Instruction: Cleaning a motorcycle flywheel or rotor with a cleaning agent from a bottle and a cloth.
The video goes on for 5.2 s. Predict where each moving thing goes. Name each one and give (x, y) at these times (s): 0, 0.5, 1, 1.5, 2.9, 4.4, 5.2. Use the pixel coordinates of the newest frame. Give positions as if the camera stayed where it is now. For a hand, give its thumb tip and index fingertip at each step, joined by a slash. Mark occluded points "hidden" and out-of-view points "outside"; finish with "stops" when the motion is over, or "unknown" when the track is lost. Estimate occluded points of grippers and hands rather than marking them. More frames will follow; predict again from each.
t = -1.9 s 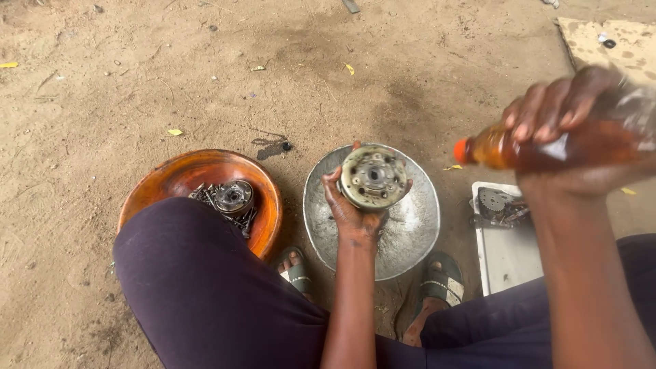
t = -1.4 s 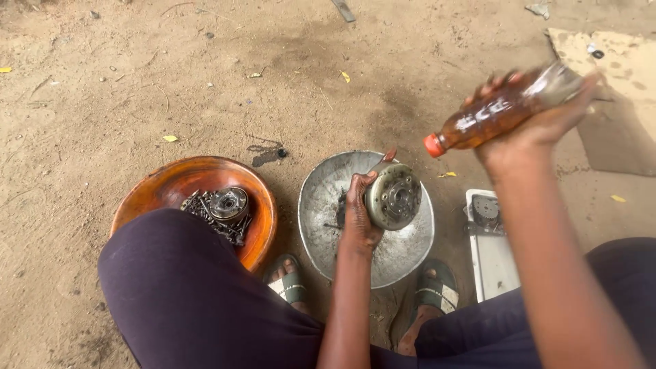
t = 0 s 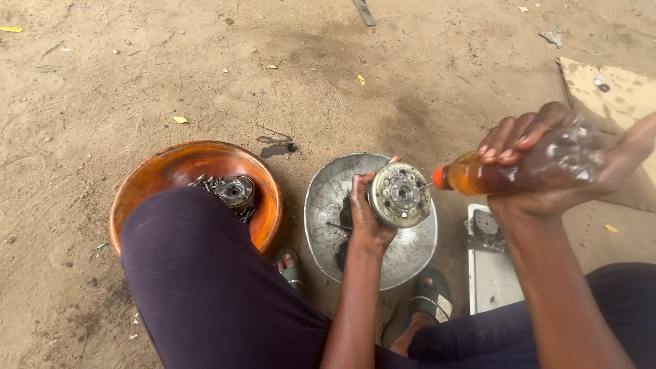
round metal flywheel rotor: (400, 195) (406, 197) (397, 193) (402, 182) (416, 175) (417, 184) (427, 195)
plastic bottle of amber liquid with orange cap: (523, 166) (542, 158) (501, 125) (539, 166) (580, 137) (607, 156) (588, 156)
left hand: (360, 170)/(399, 157) (377, 170)/(409, 157) (378, 172)/(392, 160) (372, 159)/(377, 158) (371, 153)/(425, 145) (373, 164)/(435, 163) (384, 163)/(445, 168)
right hand: (655, 145)/(535, 158) outside/(553, 147) (647, 86)/(510, 126) (637, 162)/(539, 152) outside/(569, 125) outside/(639, 157) outside/(603, 151)

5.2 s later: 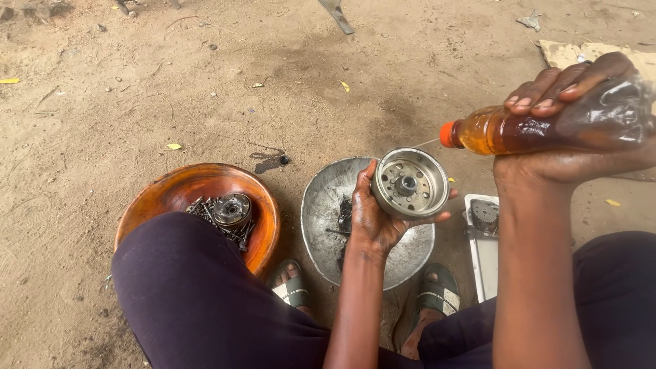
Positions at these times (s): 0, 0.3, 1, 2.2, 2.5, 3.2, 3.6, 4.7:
round metal flywheel rotor: (410, 184) (415, 189) (406, 185) (404, 182) (405, 190) (407, 205) (419, 210) (410, 187)
plastic bottle of amber liquid with orange cap: (548, 124) (546, 124) (566, 152) (551, 161) (564, 153) (561, 160) (553, 174) (547, 168)
left hand: (364, 160)/(424, 156) (380, 166)/(411, 151) (382, 158)/(398, 149) (426, 183)/(414, 160) (374, 169)/(392, 161) (395, 205)/(391, 188) (407, 194)/(400, 187) (396, 202)/(392, 175)
right hand: outside/(562, 117) outside/(558, 125) outside/(568, 147) (632, 170)/(579, 143) outside/(593, 133) outside/(557, 161) outside/(552, 169) (641, 217)/(549, 185)

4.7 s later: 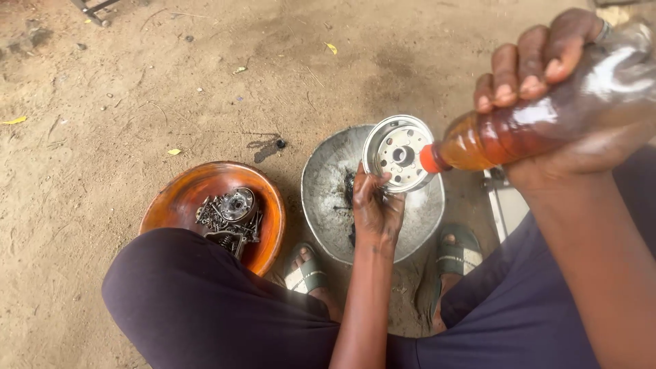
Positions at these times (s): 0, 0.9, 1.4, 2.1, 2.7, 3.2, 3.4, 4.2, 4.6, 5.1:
round metal flywheel rotor: (400, 155) (415, 175) (410, 174) (406, 169) (409, 168) (411, 163) (418, 168) (412, 179) (416, 180) (412, 173)
plastic bottle of amber liquid with orange cap: (543, 113) (527, 128) (520, 123) (510, 116) (513, 114) (518, 110) (512, 116) (508, 128) (511, 135) (498, 145)
left hand: (386, 175)/(379, 144) (346, 162)/(389, 144) (343, 162)/(382, 151) (382, 153)/(390, 146) (338, 167)/(382, 152) (340, 165)/(386, 140) (338, 169)/(391, 143) (357, 162)/(398, 151) (345, 164)/(381, 157) (325, 176)/(378, 157)
right hand: outside/(550, 133) (619, 125)/(537, 111) (604, 106)/(512, 114) (623, 103)/(521, 117) (621, 93)/(527, 111) (643, 96)/(526, 106) (608, 126)/(505, 107) (569, 88)/(509, 123) (570, 100)/(518, 134) (584, 120)/(490, 144)

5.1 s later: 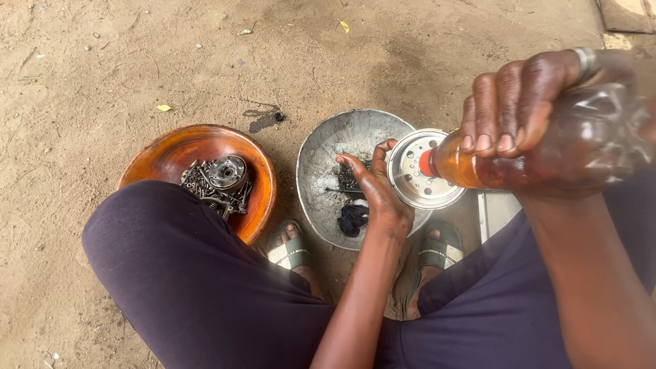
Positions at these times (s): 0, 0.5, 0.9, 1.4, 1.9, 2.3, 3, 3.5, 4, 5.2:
round metal flywheel rotor: (425, 168) (425, 164) (424, 163) (412, 164) (392, 172) (397, 163) (395, 157) (371, 147) (384, 139) (434, 143)
plastic bottle of amber liquid with orange cap: (543, 146) (517, 143) (489, 147) (552, 95) (573, 91) (569, 91) (528, 114) (496, 129) (488, 128) (579, 117)
left hand: (335, 159)/(392, 147) (334, 159)/(393, 144) (338, 157)/(394, 144) (367, 146)/(391, 139) (354, 144)/(382, 135) (353, 144)/(381, 133) (358, 132)/(377, 121) (389, 137)/(373, 128) (417, 134)/(404, 128) (366, 105)/(430, 77)
right hand: (650, 129)/(532, 144) (589, 104)/(508, 146) (638, 61)/(490, 100) outside/(587, 74) (637, 51)/(631, 66) (636, 85)/(591, 59) (582, 107)/(541, 88) (547, 109)/(502, 111) (502, 98)/(489, 114) (600, 73)/(577, 82)

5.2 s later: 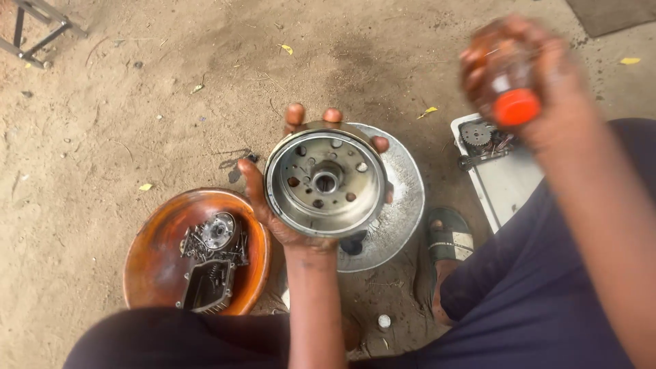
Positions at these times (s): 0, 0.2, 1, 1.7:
round metal flywheel rotor: (325, 180) (362, 169) (366, 161) (518, 190)
plastic bottle of amber liquid with orange cap: (505, 74) (578, 51) outside outside
left hand: (241, 168)/(293, 120) (357, 151)/(368, 141) (387, 165)/(374, 141) (542, 201)/(547, 179)
right hand: (506, 26)/(496, 36) (601, 3)/(571, 13) outside outside

